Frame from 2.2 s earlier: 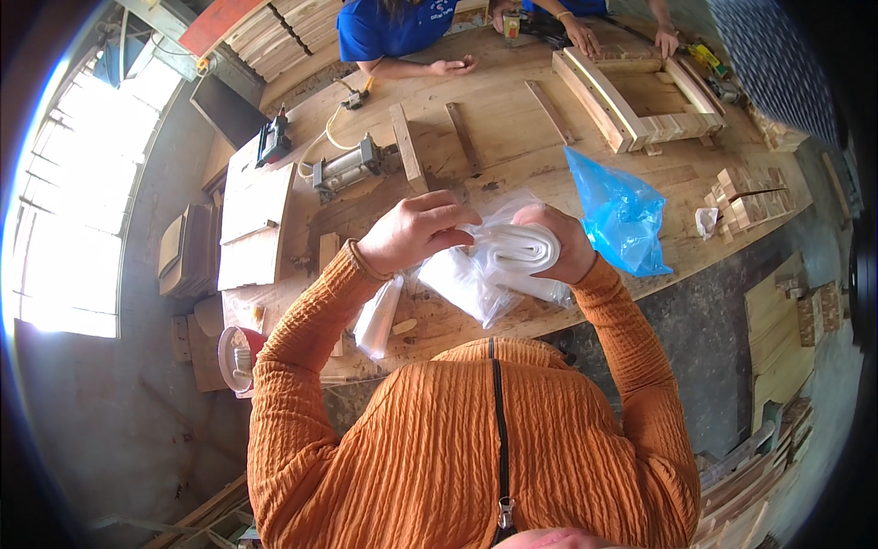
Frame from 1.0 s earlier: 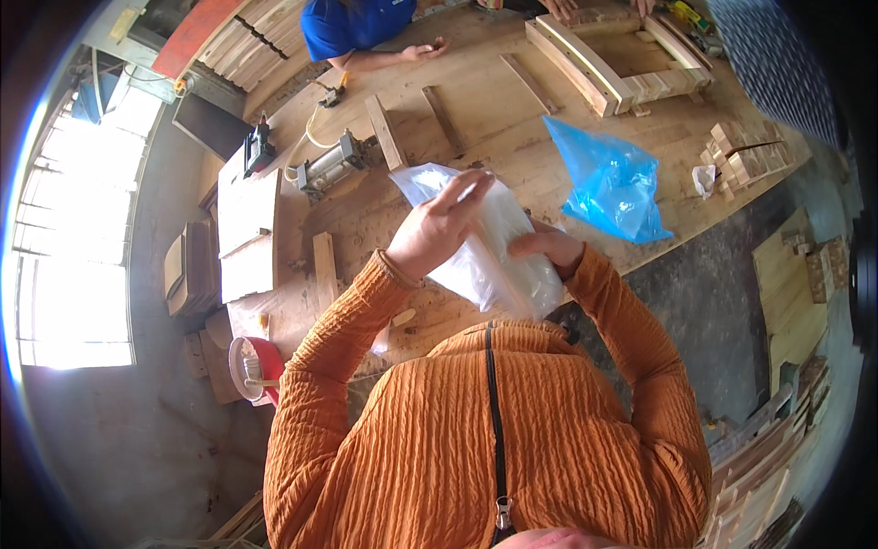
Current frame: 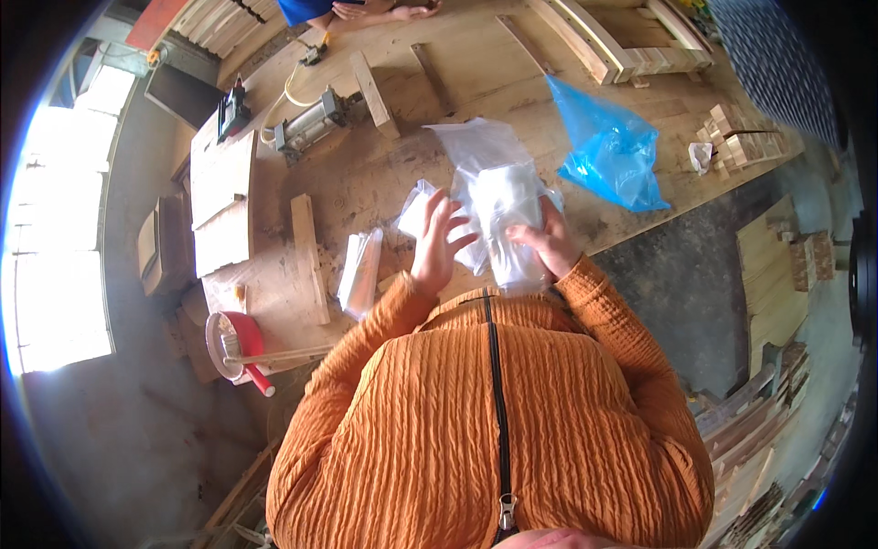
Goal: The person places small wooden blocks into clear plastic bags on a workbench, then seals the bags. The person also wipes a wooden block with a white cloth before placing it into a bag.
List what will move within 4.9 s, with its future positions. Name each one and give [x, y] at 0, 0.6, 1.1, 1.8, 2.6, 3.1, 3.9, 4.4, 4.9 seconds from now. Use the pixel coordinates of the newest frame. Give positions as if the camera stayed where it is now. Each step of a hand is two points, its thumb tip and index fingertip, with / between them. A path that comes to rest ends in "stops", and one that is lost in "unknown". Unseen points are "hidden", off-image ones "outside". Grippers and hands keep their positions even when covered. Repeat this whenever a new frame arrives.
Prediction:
bundle of folded clear plastic bags: [505, 213] [513, 252] [490, 148] [527, 136] [504, 144] [509, 145] [520, 152] [471, 129] [423, 192]
left hand: [450, 209]/[445, 195] [501, 225]/[522, 234] [459, 110]/[492, 156] [537, 143]/[536, 129] [473, 104]/[495, 105] [500, 160]/[501, 147] [510, 156]/[496, 144] [457, 99]/[443, 96] [417, 182]/[386, 165]
right hand: [514, 229]/[514, 182] [540, 232]/[543, 231] [523, 140]/[527, 150] [516, 112]/[510, 104] [539, 143]/[522, 129] [547, 154]/[537, 144] [549, 149]/[544, 139] [472, 81]/[486, 82] [392, 166]/[396, 170]

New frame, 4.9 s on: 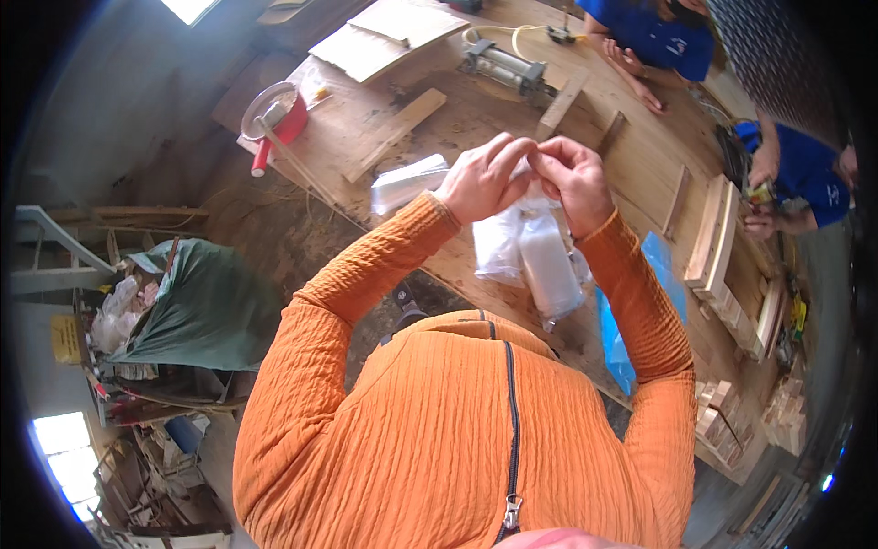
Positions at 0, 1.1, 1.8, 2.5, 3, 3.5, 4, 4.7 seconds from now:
bundle of folded clear plastic bags: [528, 189] [390, 140] [414, 169] [419, 175] [429, 181] [425, 173] [472, 88] [420, 136]
left hand: [533, 179]/[531, 148] [379, 137]/[379, 114] [417, 80]/[423, 86] [426, 132]/[429, 134] [438, 159]/[437, 157] [404, 180]/[409, 176] [403, 143]/[398, 141] [412, 140]/[410, 136]
right hand: [532, 153]/[531, 158] [404, 135]/[405, 135] [438, 132]/[427, 139] [433, 141]/[426, 140] [446, 150]/[443, 151] [456, 146]/[448, 145] [464, 133]/[461, 126] [479, 54]/[472, 52]

